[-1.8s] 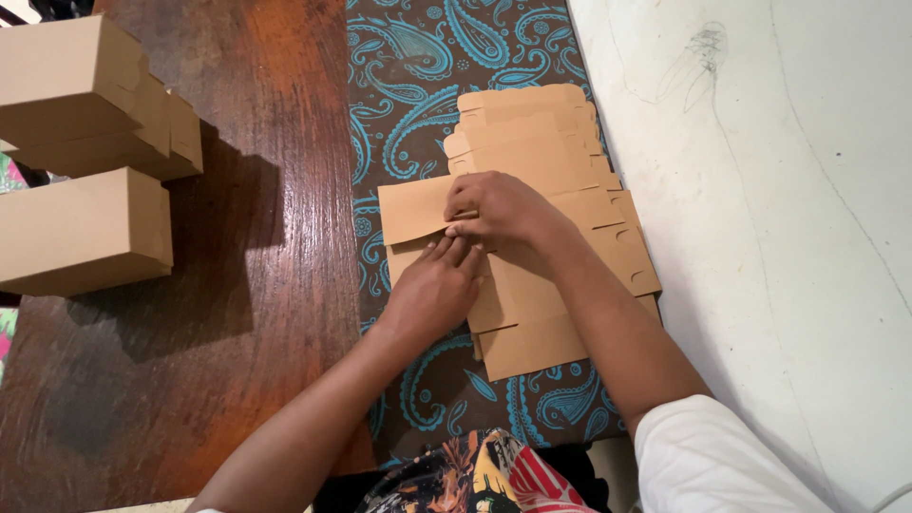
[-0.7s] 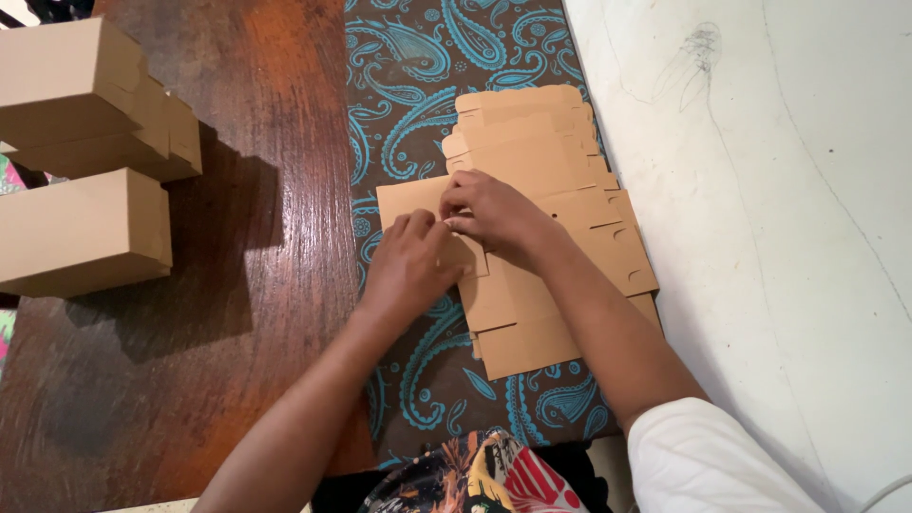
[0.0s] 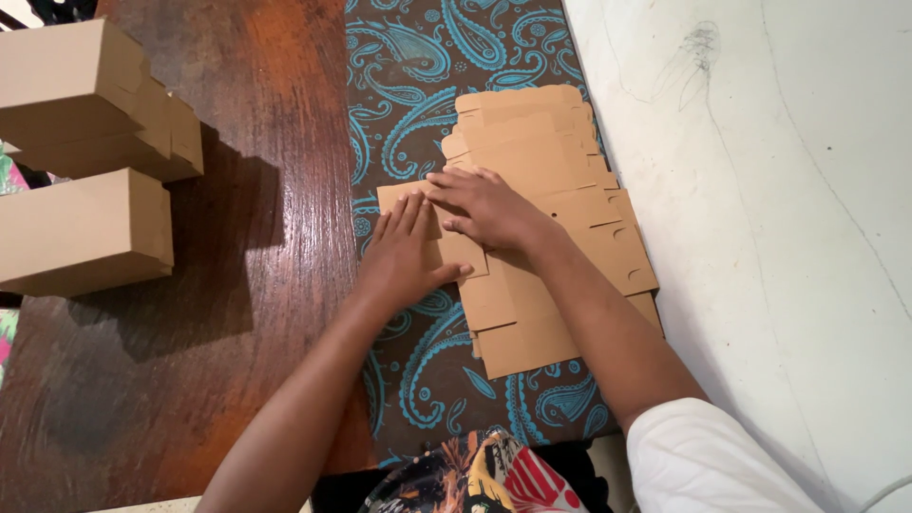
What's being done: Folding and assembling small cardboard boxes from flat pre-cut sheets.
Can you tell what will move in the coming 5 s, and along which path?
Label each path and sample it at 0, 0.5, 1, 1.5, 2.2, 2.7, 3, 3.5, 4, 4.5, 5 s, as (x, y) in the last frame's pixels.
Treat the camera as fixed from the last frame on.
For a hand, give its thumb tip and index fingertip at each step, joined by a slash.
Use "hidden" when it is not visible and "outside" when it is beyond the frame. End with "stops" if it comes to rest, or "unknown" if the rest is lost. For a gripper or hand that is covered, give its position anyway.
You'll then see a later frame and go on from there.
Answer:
brown cardboard folding box: (433, 229) (433, 230) (432, 231) (433, 231) (433, 231) (433, 228) (432, 227) (428, 224) (427, 209) (427, 200) (420, 199)
left hand: (467, 271)/(427, 205) (464, 273)/(417, 196) (466, 271)/(420, 193) (469, 270)/(420, 197) (457, 264)/(388, 193) (448, 253)/(395, 189) (447, 251)/(394, 177) (393, 201)/(365, 223) (389, 197)/(384, 174) (451, 275)/(449, 240) (472, 296)/(461, 281)
right hand: (446, 224)/(425, 196) (443, 220)/(424, 195) (438, 220)/(419, 188) (437, 217)/(430, 170) (459, 195)/(469, 173) (480, 166)/(481, 144) (479, 165)/(480, 144) (482, 162)/(482, 143) (479, 163)/(475, 140) (478, 166)/(475, 143) (477, 168)/(470, 152)

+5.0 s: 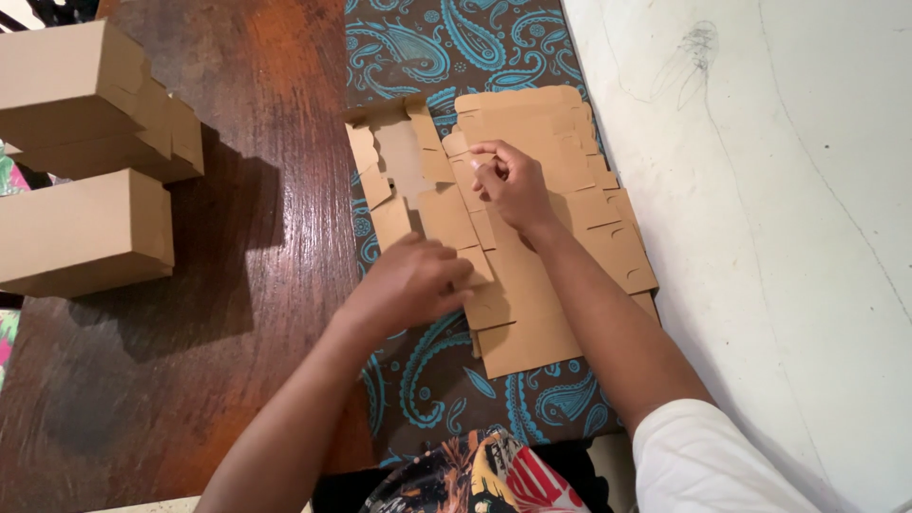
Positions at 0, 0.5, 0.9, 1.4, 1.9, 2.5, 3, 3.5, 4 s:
brown cardboard folding box: (419, 200) (420, 202) (431, 201) (436, 202) (432, 199) (431, 199) (438, 192) stops
left hand: (471, 296)/(461, 281) (482, 311)/(488, 276) (487, 303)/(494, 272) (502, 283)/(503, 264) (498, 282)/(506, 267) (490, 271)/(495, 269) (491, 260)/(488, 249) stops
right hand: (476, 168)/(470, 152) (436, 237)/(432, 223) (502, 227)/(482, 203) (504, 230)/(493, 205) (489, 225)/(481, 213) (497, 219)/(490, 203) (487, 241)/(482, 228) stops

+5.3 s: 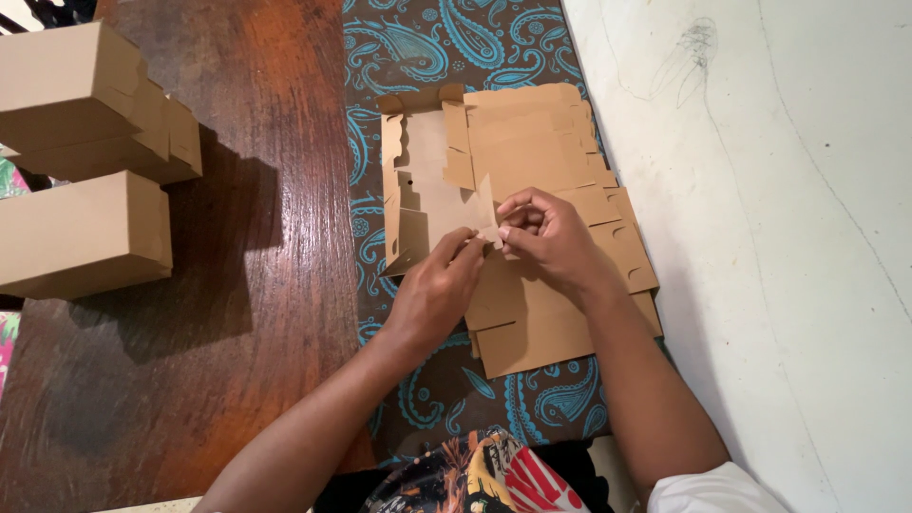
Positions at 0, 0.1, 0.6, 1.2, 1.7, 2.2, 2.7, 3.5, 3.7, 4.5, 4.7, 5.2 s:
left hand: (480, 258)/(483, 240) (480, 258)/(482, 241) (482, 260)/(484, 239) (484, 261)/(492, 230) (486, 265)/(496, 233) (487, 268)/(488, 227) (394, 242)/(389, 235) (380, 239)/(383, 241) (377, 246)/(376, 243) (384, 249)/(354, 206) (385, 249)/(356, 208) (369, 246)/(355, 201)
right hand: (501, 236)/(499, 214) (499, 237)/(498, 214) (489, 238)/(490, 218) (486, 236)/(488, 217) (487, 235)/(487, 219) (475, 242)/(476, 218) (487, 236)/(480, 215) (364, 293)/(361, 253) (378, 271)/(384, 266) (389, 255)/(395, 242) stops

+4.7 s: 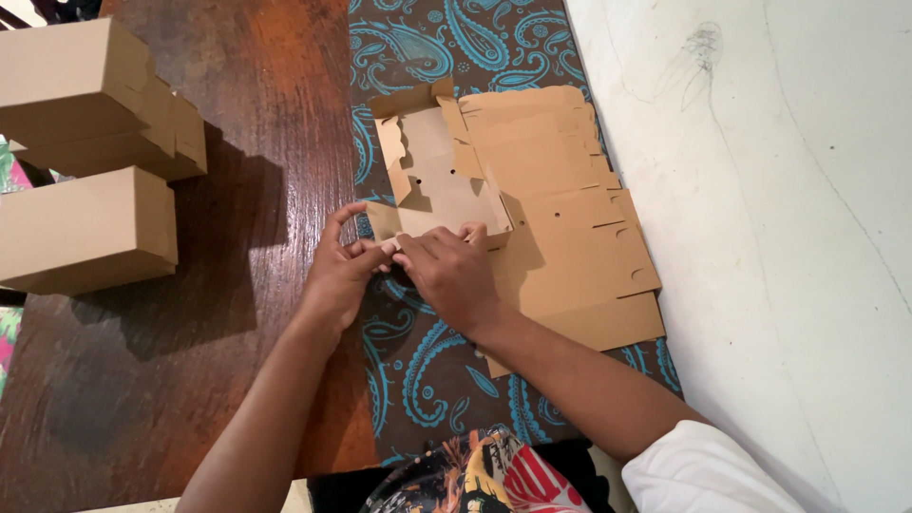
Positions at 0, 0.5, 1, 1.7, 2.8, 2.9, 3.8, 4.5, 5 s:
left hand: (390, 248)/(361, 206) (374, 244)/(361, 199) (380, 247)/(363, 203) (394, 244)/(370, 199) (636, 367)/(652, 292) (645, 383)/(669, 310) (649, 335)/(691, 302) (516, 366)/(533, 351) (631, 453)/(691, 368)
right hand: (397, 251)/(401, 241) (395, 252)/(400, 240) (390, 255)/(394, 234) (391, 256)/(385, 243) (597, 71)/(557, 65) (602, 72)/(561, 66) (614, 74)/(560, 63) stops

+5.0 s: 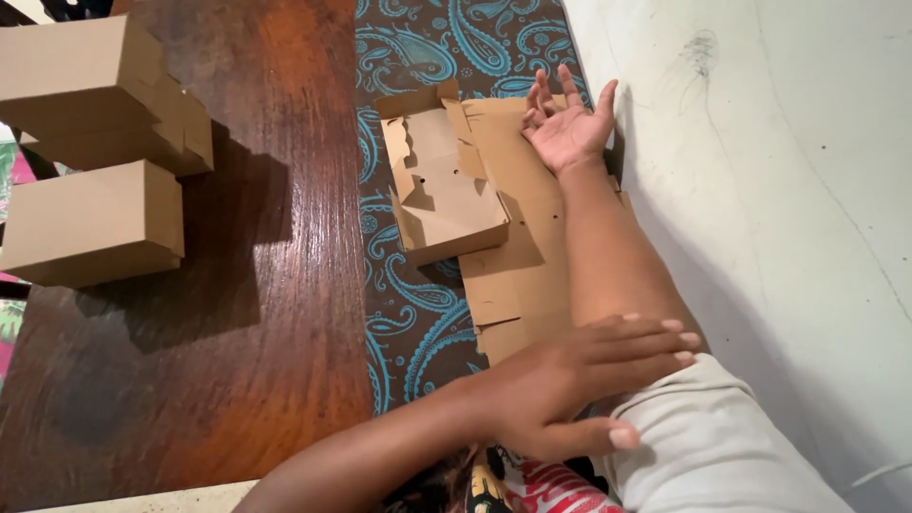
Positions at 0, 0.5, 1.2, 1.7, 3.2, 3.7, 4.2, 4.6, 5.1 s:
left hand: (633, 437)/(690, 356) (560, 392)/(575, 348) (591, 388)/(614, 367) (608, 348)/(622, 323) (477, 194)/(488, 174) (477, 189)/(474, 155) (470, 178)/(469, 149) (472, 186)/(469, 165) (464, 185)/(466, 169)
right hand: (615, 79)/(563, 68) (611, 78)/(560, 70) (609, 78)/(558, 68) (609, 76)/(557, 68) (492, 201)/(486, 166) (499, 204)/(487, 179) (495, 201)/(487, 178) (495, 199)/(487, 176) (498, 194)/(491, 171)

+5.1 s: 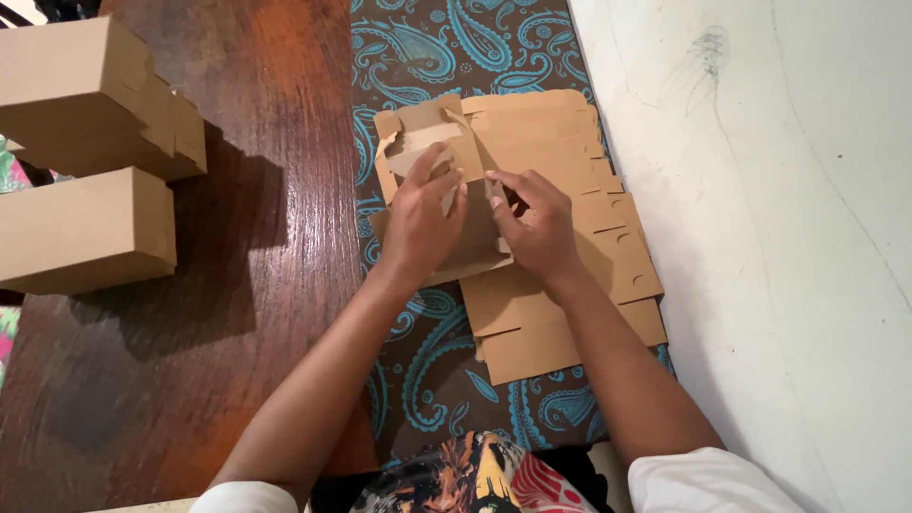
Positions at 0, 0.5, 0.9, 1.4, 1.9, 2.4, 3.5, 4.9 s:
left hand: (461, 186)/(463, 170) (472, 189)/(469, 166) (474, 194)/(470, 170) (478, 195)/(469, 171) (477, 199)/(471, 169) (480, 198)/(474, 171) (496, 220)/(501, 197) (490, 218)/(497, 198)
right hand: (496, 196)/(489, 173) (496, 195)/(491, 172) (496, 195)/(491, 171) (498, 193)/(493, 170) (499, 192)/(494, 171) (499, 190)/(497, 165) (502, 184)/(508, 167) (494, 190)/(499, 168)

